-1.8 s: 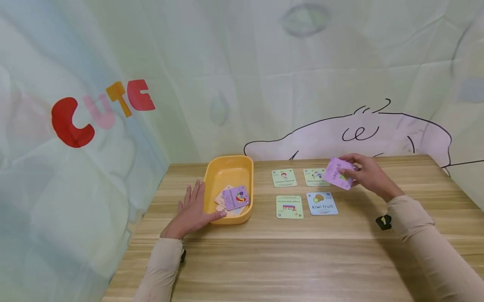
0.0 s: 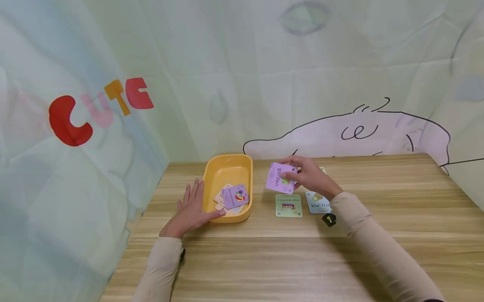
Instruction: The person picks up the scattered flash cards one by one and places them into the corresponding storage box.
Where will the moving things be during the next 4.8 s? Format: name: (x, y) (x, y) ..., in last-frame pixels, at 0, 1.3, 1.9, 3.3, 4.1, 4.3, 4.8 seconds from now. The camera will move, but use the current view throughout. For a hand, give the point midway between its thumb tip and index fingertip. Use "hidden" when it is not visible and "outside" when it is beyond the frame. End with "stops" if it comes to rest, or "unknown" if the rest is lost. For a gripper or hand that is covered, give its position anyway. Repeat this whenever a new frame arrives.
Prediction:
purple flash card with green picture: (281, 178) (258, 182) (251, 183) (242, 183) (237, 196) stops
right hand: (270, 170) (246, 173) (240, 176) (232, 175) (240, 177) (245, 176) (264, 177)

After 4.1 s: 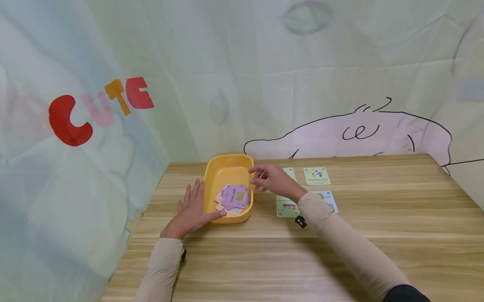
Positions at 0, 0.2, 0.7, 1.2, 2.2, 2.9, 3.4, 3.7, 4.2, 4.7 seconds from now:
right hand: (241, 177) (246, 176) (265, 177) (280, 181) (303, 189) (310, 194) stops

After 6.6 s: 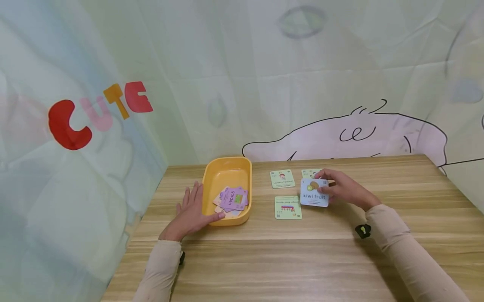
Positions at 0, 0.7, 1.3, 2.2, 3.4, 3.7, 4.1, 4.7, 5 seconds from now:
blue kiwi fruit flash card: (315, 192) (302, 186) (291, 182) (275, 179) (249, 182) (245, 183) (242, 184) (238, 184) (233, 201)
right hand: (305, 185) (294, 178) (282, 174) (267, 172) (242, 174) (238, 176) (235, 178) (231, 178) (236, 177)

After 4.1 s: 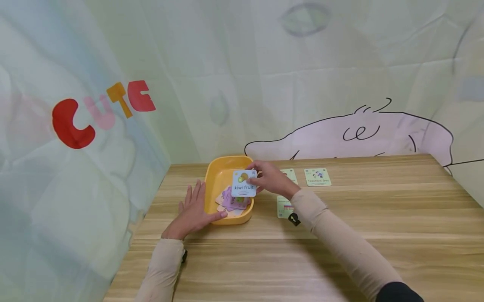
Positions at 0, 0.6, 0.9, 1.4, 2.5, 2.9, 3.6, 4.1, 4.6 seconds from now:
blue kiwi fruit flash card: (244, 183) (241, 184) (235, 200) stops
right hand: (237, 177) (234, 177) (238, 176) (252, 172) (297, 166) (306, 167) (310, 170) stops

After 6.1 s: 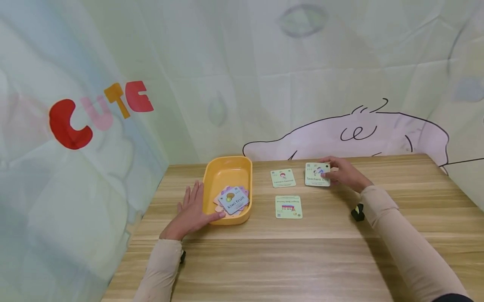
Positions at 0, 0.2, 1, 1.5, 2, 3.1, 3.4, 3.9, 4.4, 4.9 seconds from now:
green Teachers' Day flash card: (318, 174) (317, 174) (301, 174) (286, 176) (270, 179) (241, 187) (235, 201) stops
right hand: (309, 169) (309, 169) (293, 169) (278, 170) (262, 173) (234, 180) (237, 182) (252, 182) (266, 181) (275, 185)

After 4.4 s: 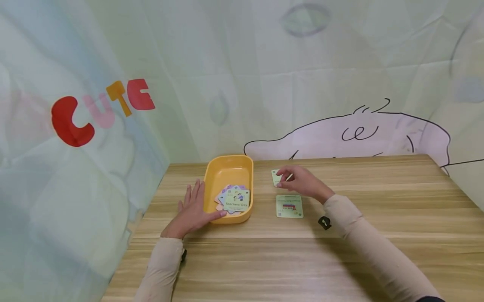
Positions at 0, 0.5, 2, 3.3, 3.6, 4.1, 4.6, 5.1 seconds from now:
green flash card with building picture: (290, 206) (290, 206) (289, 206) (290, 202) (289, 197) (284, 191) (274, 182) (263, 179)
right hand: (268, 180) (277, 185) (282, 200) (282, 194) (281, 190) (277, 183) (268, 176) (256, 173)

